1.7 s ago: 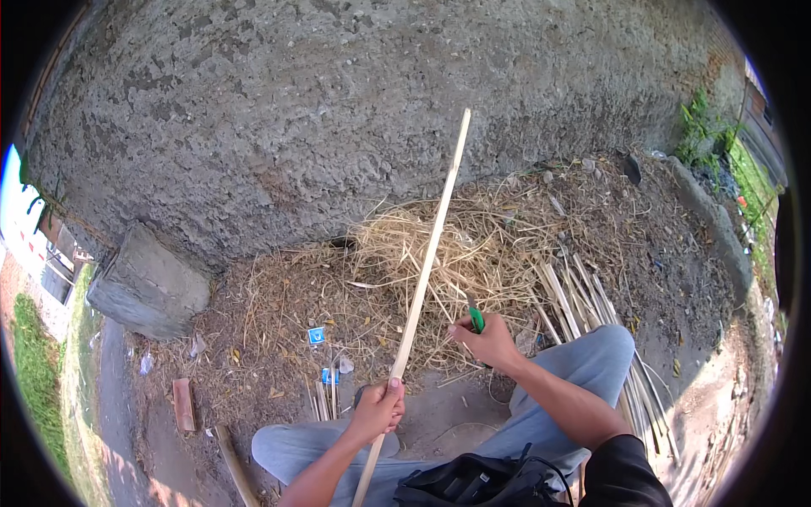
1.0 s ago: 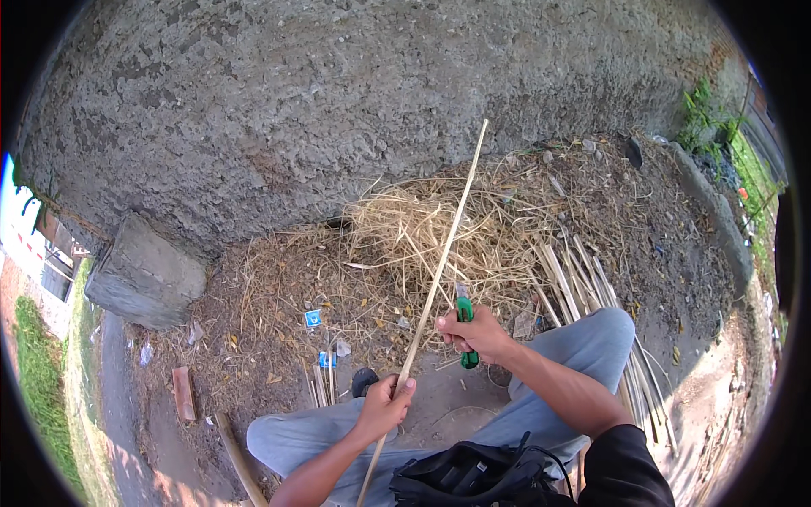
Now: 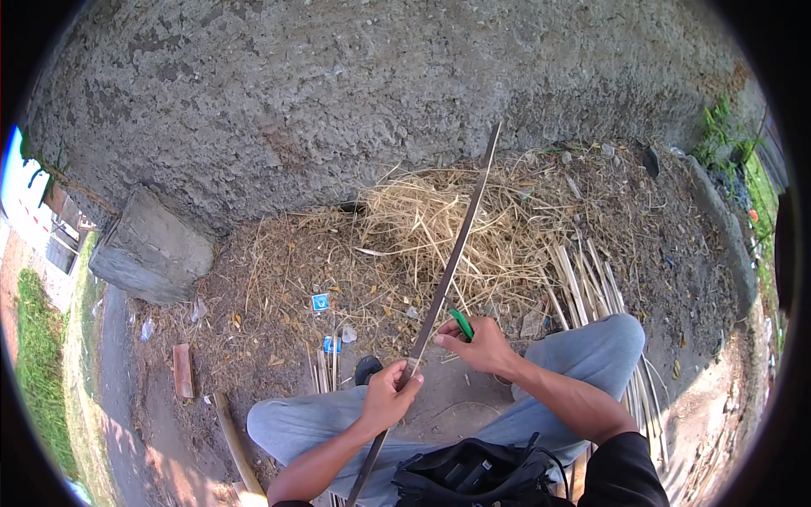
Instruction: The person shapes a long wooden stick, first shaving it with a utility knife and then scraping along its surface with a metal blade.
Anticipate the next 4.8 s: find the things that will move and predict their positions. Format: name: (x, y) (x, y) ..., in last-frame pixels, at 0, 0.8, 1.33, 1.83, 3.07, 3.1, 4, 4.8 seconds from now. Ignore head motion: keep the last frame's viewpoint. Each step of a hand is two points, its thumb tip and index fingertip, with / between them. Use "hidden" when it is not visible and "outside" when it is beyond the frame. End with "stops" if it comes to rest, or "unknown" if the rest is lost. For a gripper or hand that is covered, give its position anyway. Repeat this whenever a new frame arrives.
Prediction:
long pale bamboo stick: (433, 311) (433, 308) (434, 295) (433, 293) (434, 291) (434, 290) (434, 295) (467, 303)
green utility knife: (463, 324) (449, 329) (445, 343) (438, 352) (436, 352) (436, 352) (430, 356) (481, 312)
left hand: (419, 377)/(418, 378) (405, 358)/(428, 358) (415, 361)/(425, 354) (417, 366)/(419, 366) (431, 381)/(423, 373) (431, 380)/(422, 373) (432, 379)/(421, 374) (440, 379)/(447, 374)
right hand: (443, 339)/(446, 337) (450, 339)/(449, 314) (447, 349)/(450, 339) (437, 362)/(442, 349) (442, 362)/(440, 348) (443, 362)/(440, 348) (434, 367)/(434, 352) (452, 324)/(463, 325)

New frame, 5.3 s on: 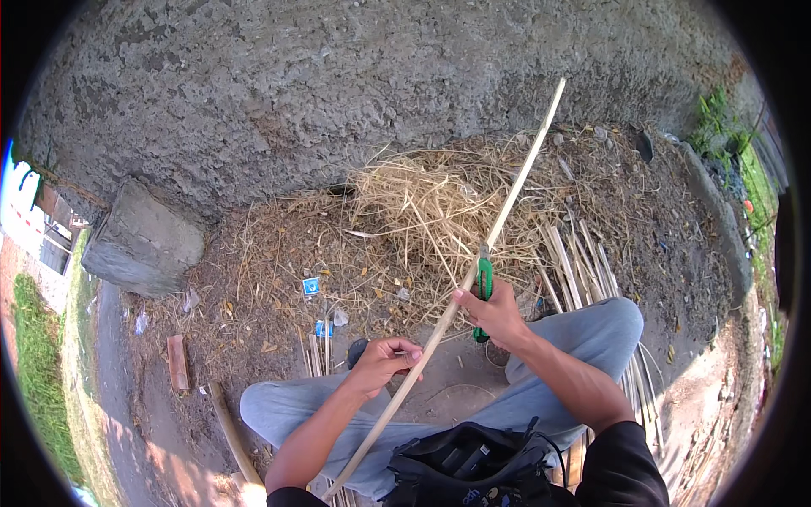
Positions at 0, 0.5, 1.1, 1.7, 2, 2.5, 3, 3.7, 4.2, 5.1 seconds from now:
long pale bamboo stick: (466, 284) (465, 286) (461, 283) (456, 284) (455, 285) (458, 287) (453, 287) (452, 286) (453, 289) (445, 274)
green utility knife: (484, 284) (485, 282) (475, 296) (467, 304) (462, 309) (472, 296) (472, 293) (470, 294) (469, 294) (458, 281)
left hand: (418, 352)/(421, 353) (417, 350)/(422, 353) (421, 336)/(425, 335) (421, 337)/(426, 342) (422, 337)/(425, 341) (416, 344)/(432, 351) (419, 349)/(433, 358) (424, 354)/(435, 358) (427, 354)/(434, 350) (430, 360)/(428, 364)
right hand: (457, 292)/(466, 299) (459, 289)/(465, 295) (445, 308)/(455, 310) (437, 321)/(447, 320) (435, 326)/(445, 324) (444, 308)/(447, 304) (444, 307)/(446, 297) (443, 311)/(447, 303) (443, 312)/(446, 297) (461, 292)/(461, 270)

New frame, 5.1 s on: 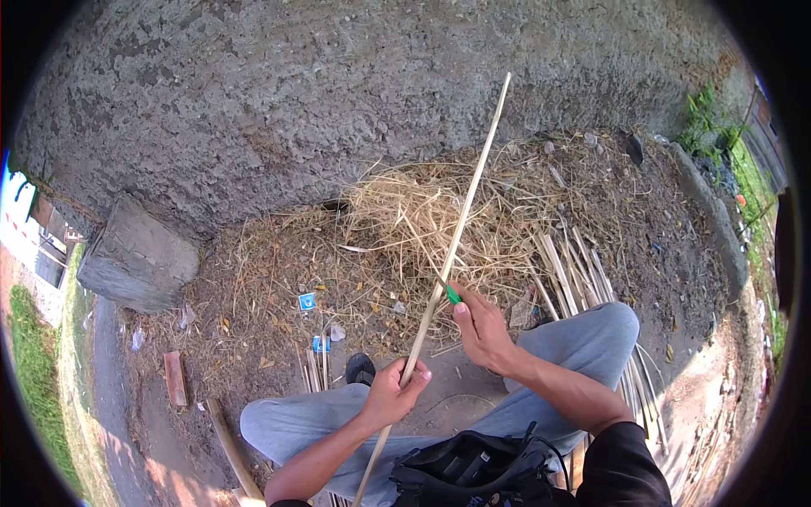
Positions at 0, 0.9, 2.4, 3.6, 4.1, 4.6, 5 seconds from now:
long pale bamboo stick: (440, 288) (432, 284) (436, 289) (431, 276) (434, 264) (437, 266) (428, 264)
green utility knife: (452, 294) (440, 334) (447, 326) (434, 324) (432, 329) (434, 327) (434, 302)
left hand: (427, 373)/(425, 377) (424, 364)/(420, 354) (431, 367)/(422, 358) (427, 378)/(411, 379) (419, 388)/(407, 386) (423, 386)/(409, 389) (416, 377)/(406, 376)
right hand: (456, 305)/(455, 283) (418, 353)/(423, 348) (430, 348)/(429, 354) (438, 334)/(439, 314) (437, 340)/(435, 319) (439, 337)/(441, 318) (438, 312)/(443, 294)

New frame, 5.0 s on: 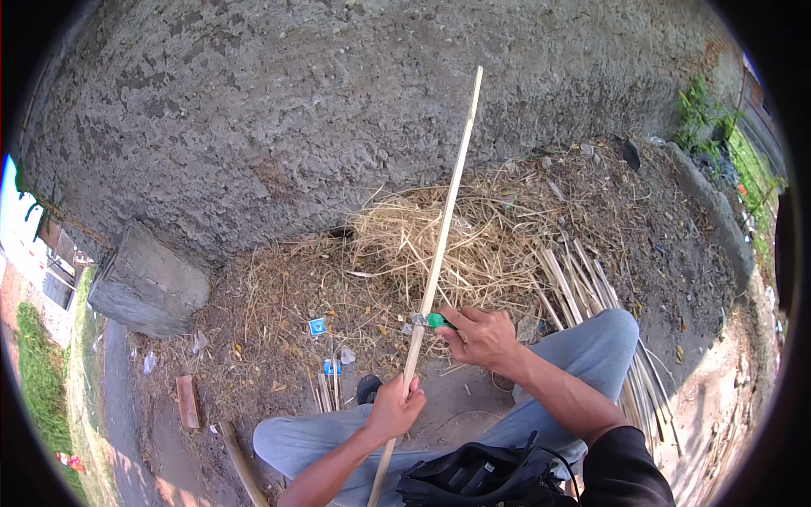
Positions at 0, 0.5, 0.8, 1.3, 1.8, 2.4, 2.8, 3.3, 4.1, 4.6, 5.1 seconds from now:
long pale bamboo stick: (431, 285) (485, 297) (438, 299) (437, 288) (452, 303) (454, 330) (402, 313) (410, 319) (423, 297) (439, 333) (436, 358)
green utility knife: (437, 321) (521, 265) (473, 303) (435, 343) (477, 272) (511, 239) (524, 266) (448, 325) (435, 336) (487, 258) (537, 254)
left hand: (423, 393)/(414, 392) (439, 425)/(423, 430) (410, 386)/(421, 402) (412, 388)/(411, 407) (420, 405)/(409, 420) (383, 464)/(381, 467) (354, 472)/(357, 475) (369, 425)/(379, 438) (398, 420)/(403, 432) (372, 477)/(374, 477) (349, 501)/(349, 500)
right hand: (441, 330)/(445, 313) (518, 256)/(515, 257) (475, 310)/(473, 292) (442, 353)/(443, 335) (477, 283)/(483, 271) (514, 244)/(518, 244) (527, 243)/(512, 253) (450, 333)/(448, 320) (441, 340)/(446, 323) (490, 263)/(495, 259) (544, 232)/(530, 240)

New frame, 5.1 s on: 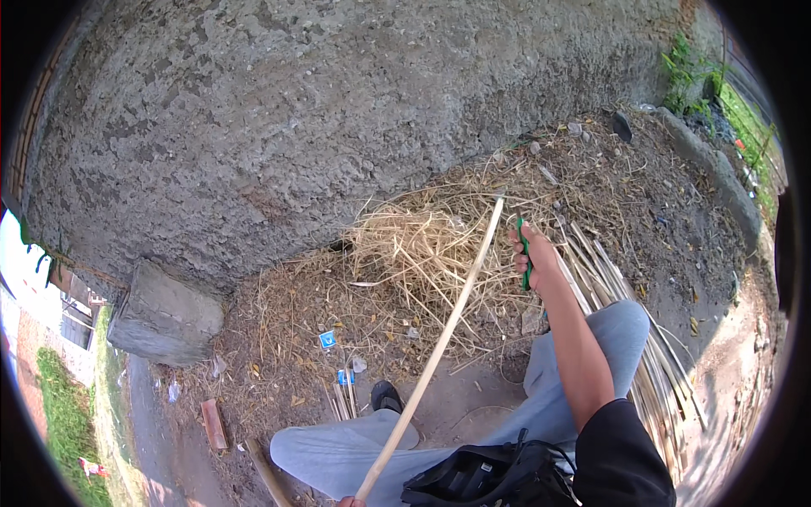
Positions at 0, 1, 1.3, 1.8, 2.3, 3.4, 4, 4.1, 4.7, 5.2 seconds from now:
long pale bamboo stick: (432, 361) (420, 311) (444, 326) (420, 321) (423, 305) (412, 306) (415, 307) (415, 310) (433, 347) (418, 361)
green utility knife: (523, 247) (431, 326) (482, 254) (464, 293) (411, 383) (416, 352) (424, 334) (426, 328) (484, 254) (468, 264)
left hand: (359, 503)/(360, 503) (395, 425)/(404, 433) (387, 463)/(390, 464) (356, 470)/(354, 463) (373, 445)/(372, 442) (385, 435)/(379, 433) (386, 435)/(379, 432) (386, 437)/(379, 434) (365, 495)/(358, 486) (358, 501)/(355, 496)
right hand: (527, 224)/(515, 234) (436, 338)/(441, 322) (484, 262)/(488, 253) (465, 298)/(461, 292) (421, 389)/(415, 370) (422, 362)/(426, 344) (429, 344)/(432, 324) (430, 339)/(432, 319) (481, 257)/(487, 251) (470, 267)/(475, 265)

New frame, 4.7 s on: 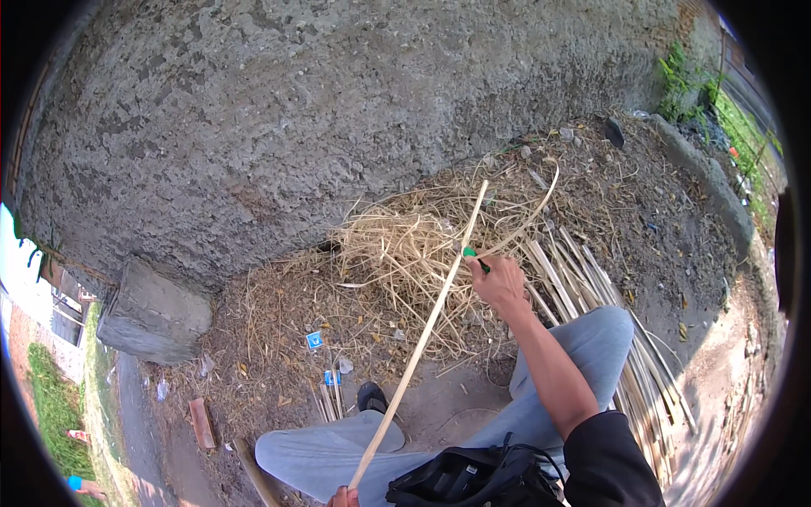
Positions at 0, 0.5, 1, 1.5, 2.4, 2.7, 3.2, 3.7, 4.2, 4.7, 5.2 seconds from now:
long pale bamboo stick: (419, 349) (405, 362) (395, 362) (395, 363) (371, 365) (388, 355) (399, 353) (397, 318) (406, 305) (404, 310) (413, 305)
green utility knife: (473, 256) (457, 266) (452, 270) (451, 265) (440, 284) (468, 287) (463, 281) (442, 292) (412, 353) (419, 341) (429, 315)
left hand: (350, 495)/(344, 486) (343, 501)/(340, 495) outside/(326, 503) outside (318, 506)/outside (324, 506)/outside (311, 498)/(313, 495) (362, 444)/(365, 452) (394, 421)/(392, 423) (399, 396)/(403, 404) (408, 386)/(406, 392)
right hand: (470, 259)/(476, 253) (458, 269)/(463, 267) (453, 275)/(461, 274) (454, 273)/(459, 259) (444, 287)/(441, 289) (444, 286)/(444, 297) (434, 285)/(442, 295) (429, 304)/(441, 301) (430, 353)/(431, 350) (437, 339)/(440, 338) (442, 312)/(444, 309)

